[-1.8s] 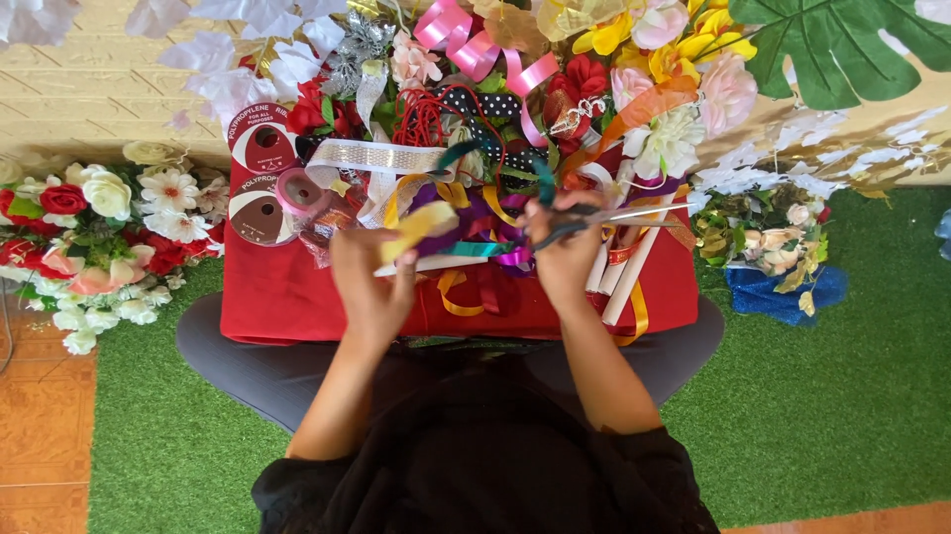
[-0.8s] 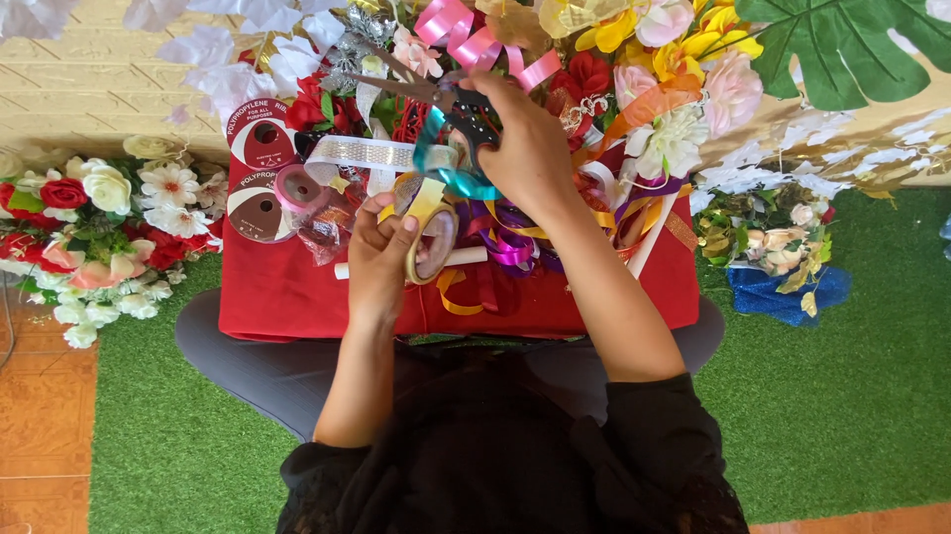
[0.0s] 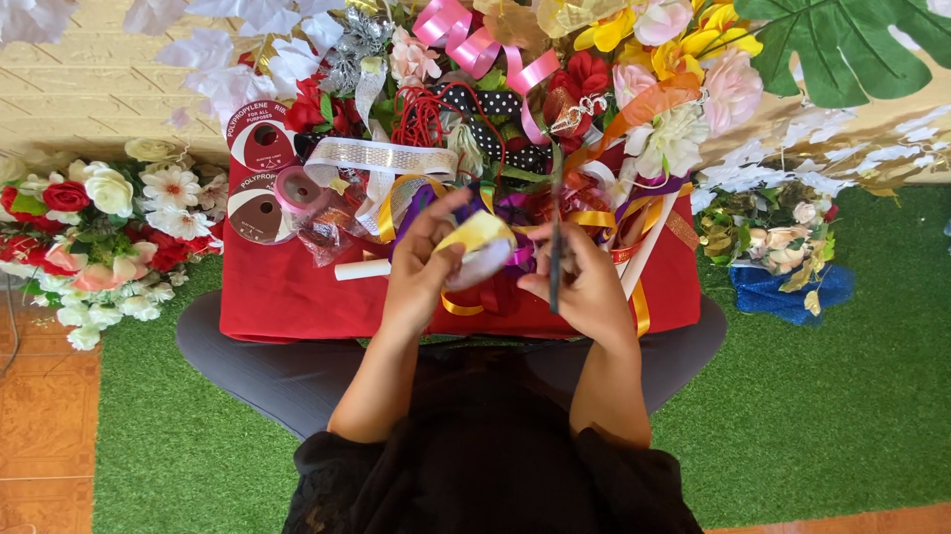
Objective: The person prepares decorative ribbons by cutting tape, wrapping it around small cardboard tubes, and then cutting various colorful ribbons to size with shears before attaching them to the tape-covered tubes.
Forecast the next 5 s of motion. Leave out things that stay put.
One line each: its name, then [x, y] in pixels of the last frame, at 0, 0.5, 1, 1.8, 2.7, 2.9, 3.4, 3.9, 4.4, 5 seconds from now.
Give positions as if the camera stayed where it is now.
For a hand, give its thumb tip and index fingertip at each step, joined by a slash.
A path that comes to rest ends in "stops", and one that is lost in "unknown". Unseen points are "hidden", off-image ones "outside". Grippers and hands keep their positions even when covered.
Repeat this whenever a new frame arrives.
yellow tape roll: [475, 249] [505, 283] [501, 272] [515, 299] [513, 307] [513, 305] [510, 306] [510, 307] [504, 302] [515, 314]
black-handled scissors: [556, 237] [568, 268] [575, 259] [564, 325] [556, 327] stops
teal metallic ribbon: [439, 204] [441, 232] stops
left hand: [459, 240]/[460, 196] [518, 276]/[524, 247] [499, 249]/[504, 221] [536, 295]/[536, 279] [529, 298]/[527, 290] [530, 295]/[528, 289] [526, 297]/[524, 290] [526, 298]/[526, 292] [517, 290]/[518, 284] [532, 303]/[532, 297]
right hand: [518, 282]/[533, 237] [531, 323]/[533, 278] [523, 296]/[532, 270] [555, 398]/[559, 342] [550, 401]/[553, 353] [547, 397]/[551, 354] [544, 397]/[554, 359] [545, 403]/[551, 360] [556, 405]/[556, 362] [556, 400]/[549, 362]

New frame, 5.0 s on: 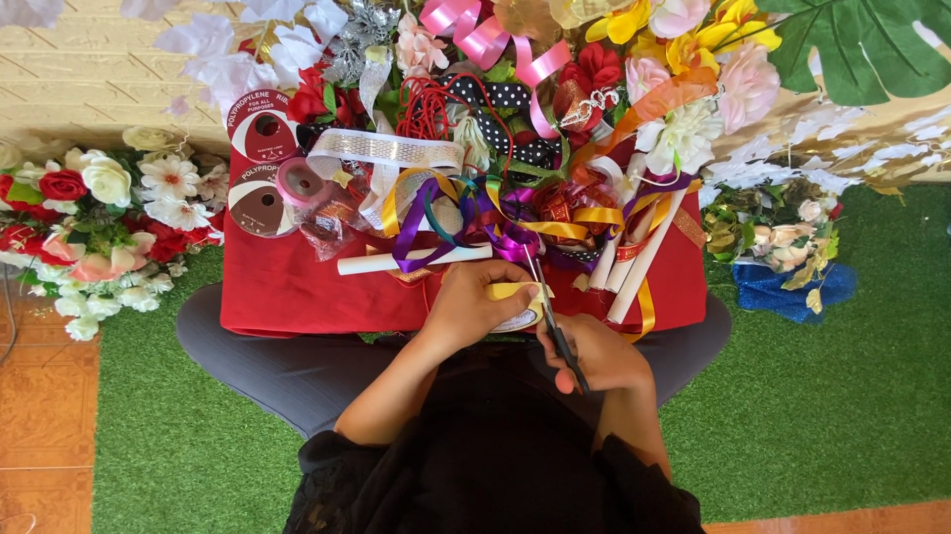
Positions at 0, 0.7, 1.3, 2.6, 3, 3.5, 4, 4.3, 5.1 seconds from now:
yellow tape roll: [514, 306] [515, 306] [514, 308] [440, 279] [449, 278] [477, 289] [490, 297] [495, 303] [258, 277]
black-handled scissors: [551, 320] [550, 319] [548, 319] [600, 270] [576, 235] [558, 248] stops
left hand: [531, 295]/[531, 289] [532, 296]/[531, 288] [532, 298]/[531, 292] [453, 262]/[452, 258] [464, 261]/[463, 255] [497, 275]/[499, 269] [510, 288]/[512, 280] [518, 302]/[519, 294] [269, 258]/[233, 247]
right hand: [554, 393]/[547, 354] [554, 390]/[547, 352] [549, 391]/[548, 353] [576, 300]/[607, 268] [588, 277]/[610, 223] [606, 250]/[604, 236] [537, 290]/[535, 274] [536, 286]/[534, 282] [594, 263]/[600, 265]

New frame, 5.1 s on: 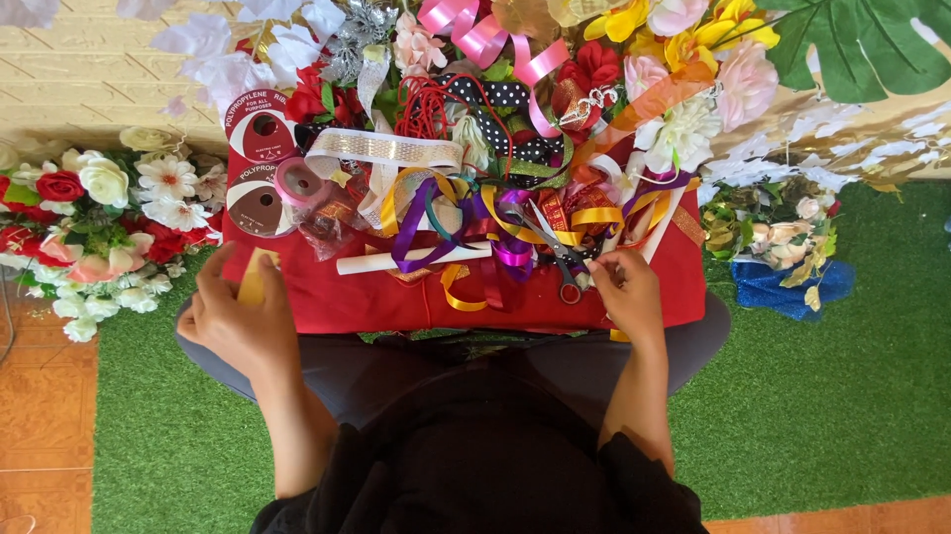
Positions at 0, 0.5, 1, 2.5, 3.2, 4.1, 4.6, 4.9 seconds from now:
yellow tape roll: [257, 279] [272, 270] [286, 283] [289, 292] stops
white cardboard tube: [413, 258] [413, 258] [413, 258] [400, 255] [402, 244] [357, 217] [307, 231] [456, 291]
dark red satin ribbon: [496, 286] [496, 286] [496, 286] hidden [486, 269] [550, 226] [622, 192] [536, 230]
left hand: [268, 259]/[232, 248] [293, 261]/[277, 247] [323, 279]/[292, 264] [470, 257]/[466, 244] [457, 238]/[446, 228] [356, 223]/[348, 194] [259, 213]/[245, 173] [445, 236]/[470, 226]
right hand: [593, 263]/[598, 265] [559, 249]/[566, 246] [566, 243]/[575, 237] [485, 252]/[486, 244] [485, 280]/[489, 278] [599, 216]/[591, 204] [669, 171]/[727, 117] [550, 231]/[535, 197]

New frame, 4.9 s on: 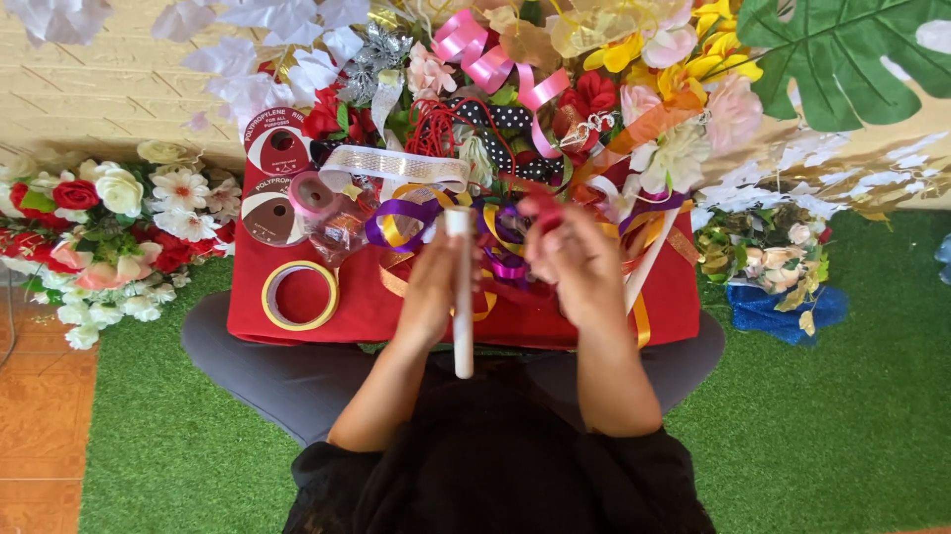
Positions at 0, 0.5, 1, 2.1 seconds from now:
white cardboard tube: [462, 292] [476, 304] [498, 275] [520, 276]
dark red satin ribbon: [538, 237] [502, 260] [512, 262] [528, 276]
left hand: [451, 243]/[476, 235] [483, 255]/[501, 241] [502, 265]/[516, 239] [521, 269]/[545, 258]
right hand: [551, 238]/[538, 206] [525, 270]/[515, 281] [536, 263]/[534, 242] [535, 271]/[543, 255]

